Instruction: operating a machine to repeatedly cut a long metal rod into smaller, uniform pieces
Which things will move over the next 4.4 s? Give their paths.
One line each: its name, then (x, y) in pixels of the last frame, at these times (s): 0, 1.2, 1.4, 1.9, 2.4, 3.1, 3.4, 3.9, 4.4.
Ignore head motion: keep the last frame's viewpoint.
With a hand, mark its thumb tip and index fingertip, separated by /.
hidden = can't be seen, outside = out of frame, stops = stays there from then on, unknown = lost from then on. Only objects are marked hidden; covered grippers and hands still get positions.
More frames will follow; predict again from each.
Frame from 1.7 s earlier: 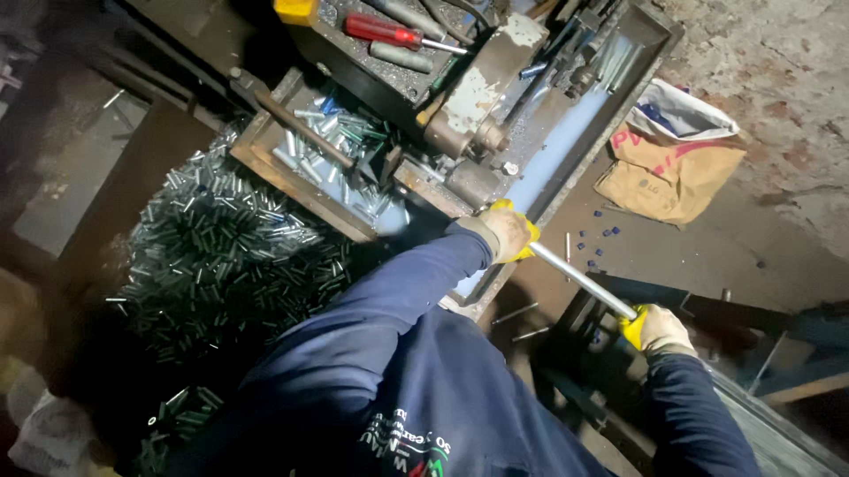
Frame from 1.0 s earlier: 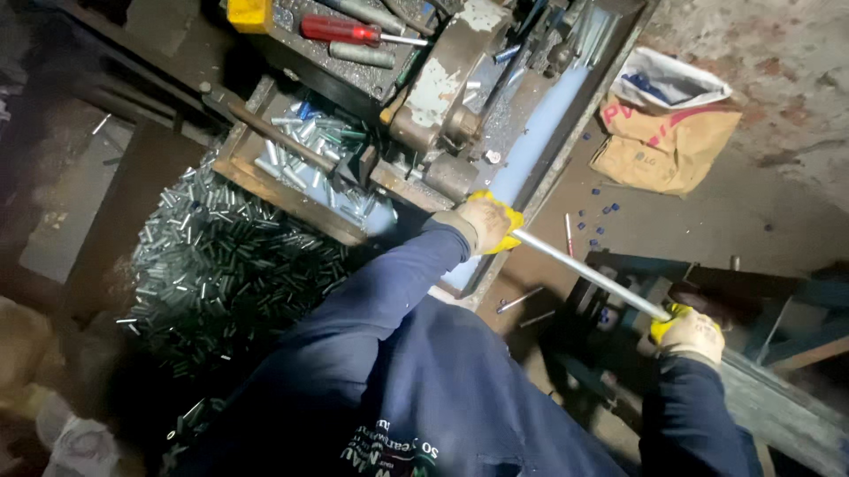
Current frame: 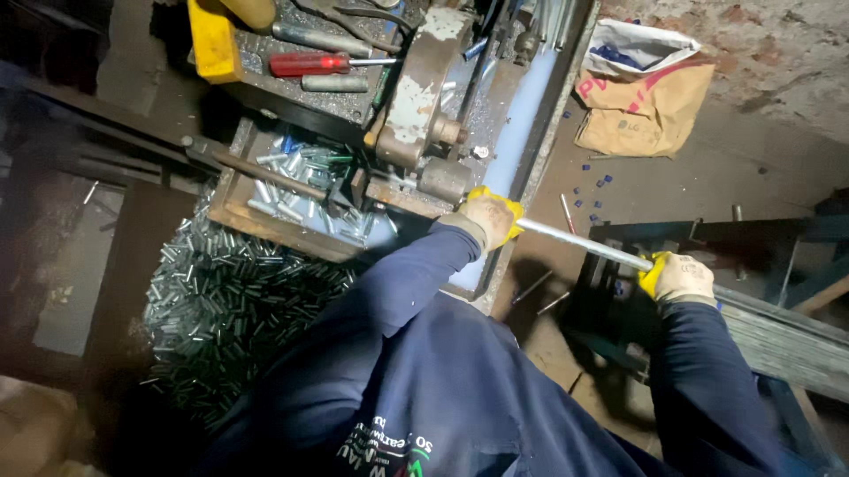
right hand: (641, 275)/(652, 269) (627, 262)/(634, 254) (653, 275)/(664, 254) (642, 275)/(661, 275) (654, 285)/(660, 270) (627, 275)/(634, 275) (633, 264)/(639, 264) (643, 271)/(651, 272) (642, 278)/(660, 271)

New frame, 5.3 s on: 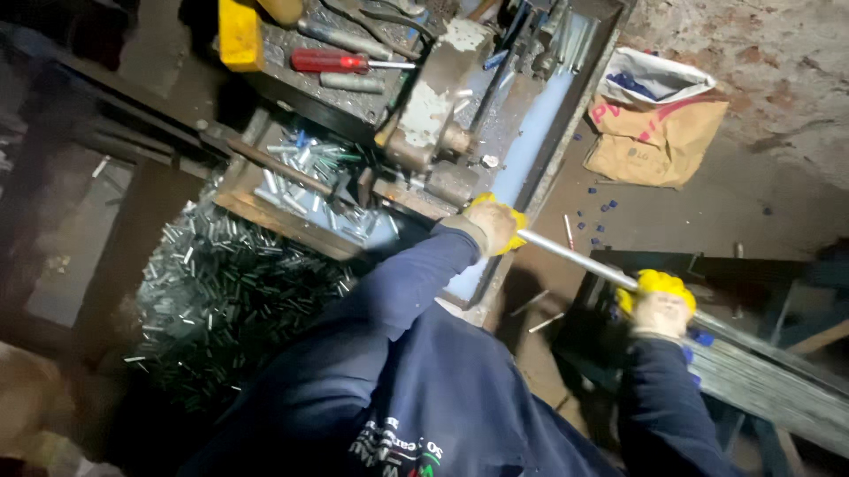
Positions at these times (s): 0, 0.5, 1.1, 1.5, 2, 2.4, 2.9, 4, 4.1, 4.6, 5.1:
right hand: (614, 290)/(646, 282) (630, 291)/(637, 290) (651, 302)/(660, 279) (636, 309)/(653, 302) (642, 303)/(653, 295) (626, 287)/(646, 284) (627, 302)/(638, 301) (639, 306)/(656, 306) (646, 308)/(658, 302) (649, 309)/(662, 304) (627, 292)/(650, 290)

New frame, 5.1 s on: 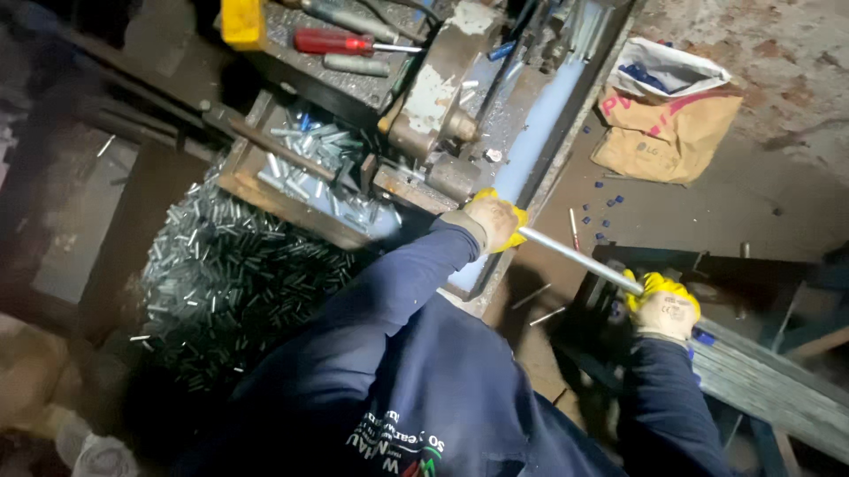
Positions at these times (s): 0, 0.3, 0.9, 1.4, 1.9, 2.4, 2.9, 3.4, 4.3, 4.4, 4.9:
right hand: (624, 291)/(646, 290) (628, 302)/(636, 302) (633, 293)/(651, 293) (636, 301)/(654, 301) (647, 311)/(660, 300) (616, 293)/(655, 287) (641, 302)/(654, 300) (643, 298)/(658, 281) (643, 304)/(656, 298) (646, 308)/(664, 300) (625, 289)/(649, 284)

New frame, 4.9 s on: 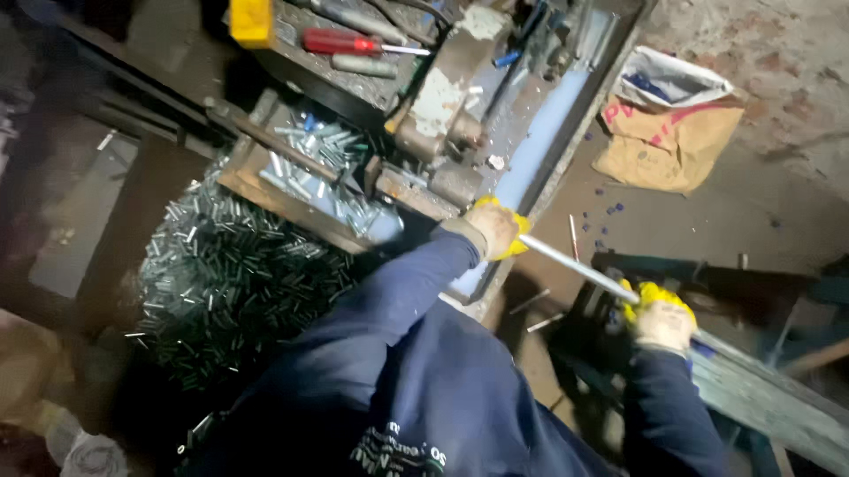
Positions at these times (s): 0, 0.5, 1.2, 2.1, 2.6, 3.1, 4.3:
right hand: (623, 299)/(647, 295) (637, 306)/(650, 305) (655, 316)/(666, 308) (646, 313)/(659, 303) (631, 308)/(639, 310) (638, 310)/(655, 303) (643, 307)/(652, 311)

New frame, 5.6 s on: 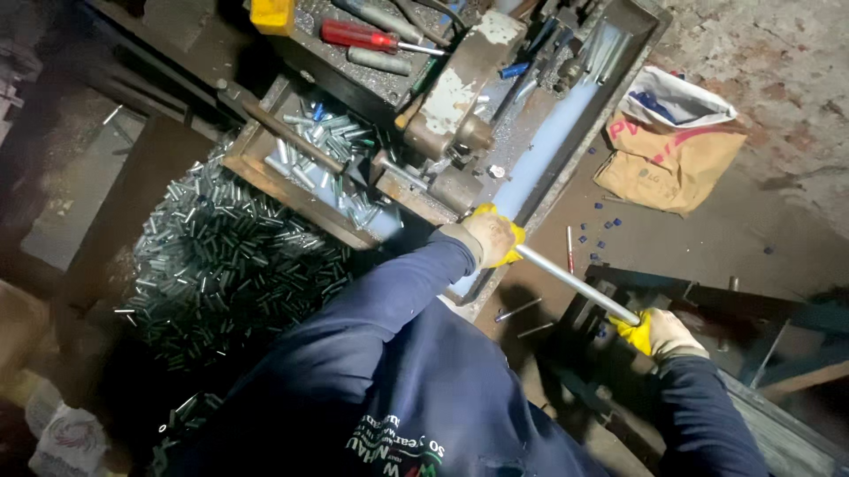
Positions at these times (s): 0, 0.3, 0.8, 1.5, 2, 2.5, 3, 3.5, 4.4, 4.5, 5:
right hand: (625, 324)/(639, 329) (637, 328)/(651, 322) (643, 325)/(657, 305) (639, 314)/(652, 323) (630, 318)/(639, 322) (633, 325)/(649, 310) (621, 314)/(638, 317) (634, 324)/(651, 321) (626, 319)/(637, 320) (631, 322)/(643, 323) (639, 343)/(653, 313)

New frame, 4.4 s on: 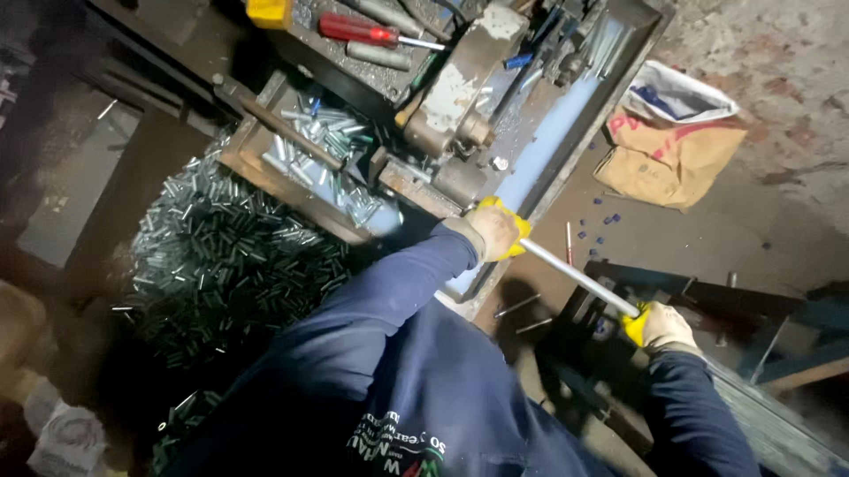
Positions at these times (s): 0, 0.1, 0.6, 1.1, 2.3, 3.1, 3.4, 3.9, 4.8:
left hand: (525, 240)/(516, 234) (528, 250)/(521, 237) (532, 247)/(523, 237) (521, 245)/(511, 239) (527, 255)/(517, 243) (533, 250)/(526, 241) (533, 241)/(523, 232) (529, 252)/(520, 241) (526, 261)/(519, 239)
right hand: (627, 318)/(638, 318) (632, 320)/(644, 322) (639, 342)/(654, 312) (628, 322)/(649, 317) (637, 327)/(650, 317) (642, 337)/(657, 310) (628, 315)/(655, 301) (631, 326)/(649, 325) (633, 358)/(649, 326)

